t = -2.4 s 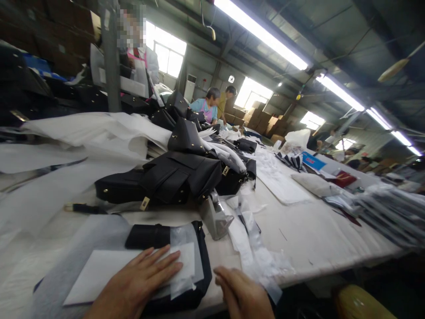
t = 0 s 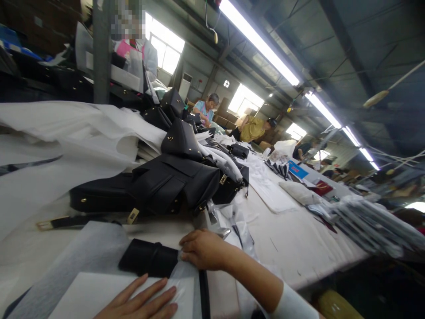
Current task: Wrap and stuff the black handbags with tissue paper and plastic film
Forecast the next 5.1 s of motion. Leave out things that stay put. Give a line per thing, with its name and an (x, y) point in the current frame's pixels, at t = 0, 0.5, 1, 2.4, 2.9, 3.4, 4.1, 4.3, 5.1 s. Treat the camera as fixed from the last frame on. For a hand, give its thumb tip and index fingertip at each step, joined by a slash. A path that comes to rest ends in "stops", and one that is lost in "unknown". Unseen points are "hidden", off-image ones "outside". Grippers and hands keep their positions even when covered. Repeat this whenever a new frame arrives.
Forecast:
long white foam-wrapped strap: hidden hidden hidden (236, 160) (224, 155) (284, 184) outside outside outside
clear plastic film strip: (184, 275) (181, 284) (179, 288) (183, 255) stops
right hand: (181, 259)/(180, 256) (181, 256)/(177, 256) outside (261, 211)/(254, 208) (228, 152)/(228, 155) (270, 203)/(257, 193) outside outside outside

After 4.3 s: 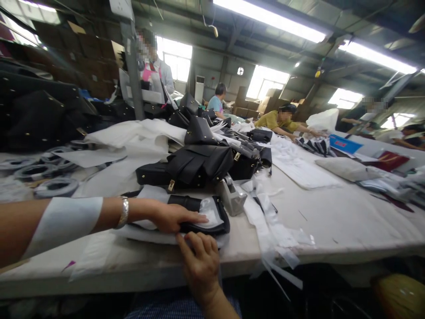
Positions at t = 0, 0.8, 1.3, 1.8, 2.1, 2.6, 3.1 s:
long white foam-wrapped strap: (169, 238) (185, 240) hidden hidden hidden hidden hidden
left hand: (177, 229)/(208, 221) (180, 237)/(206, 225) (180, 242)/(208, 227) (176, 239)/(208, 225) (177, 240)/(206, 223) (184, 234)/(207, 229) (180, 238)/(207, 229)
right hand: (188, 244)/(177, 234) (198, 250)/(190, 240) (215, 245)/(205, 234) (209, 239)/(204, 229) (201, 236)/(203, 221) (208, 218)/(202, 209) (219, 267)/(224, 252)

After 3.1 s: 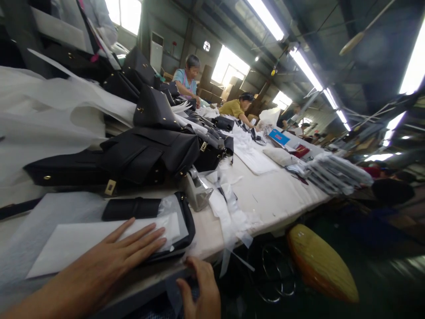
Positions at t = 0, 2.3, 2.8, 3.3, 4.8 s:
left hand: (127, 261)/(167, 243) (128, 257)/(169, 240) (120, 276)/(167, 240) (126, 273)/(169, 244) (143, 258)/(172, 238)

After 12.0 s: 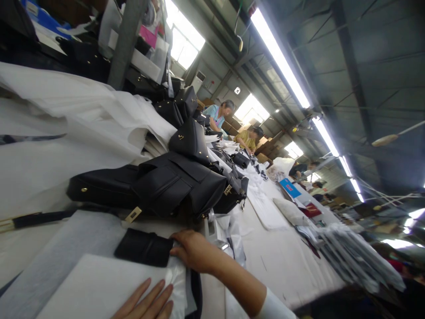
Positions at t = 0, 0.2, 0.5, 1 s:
clear plastic film strip: (176, 276) (177, 279) (181, 261) (181, 261)
right hand: (171, 252)/(169, 236) (175, 257)/(170, 236) outside/(161, 265) outside/(146, 277)

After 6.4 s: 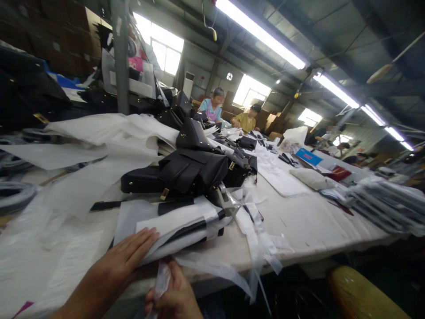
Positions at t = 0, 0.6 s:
black handbag with white padding: (169, 226) (172, 218)
long white foam-wrapped strap: (176, 245) (178, 227)
clear plastic film strip: (163, 277) (118, 286)
left hand: (139, 257)/(156, 237) (133, 243)/(155, 219)
right hand: (155, 302)/(160, 256) (123, 263)/(120, 261)

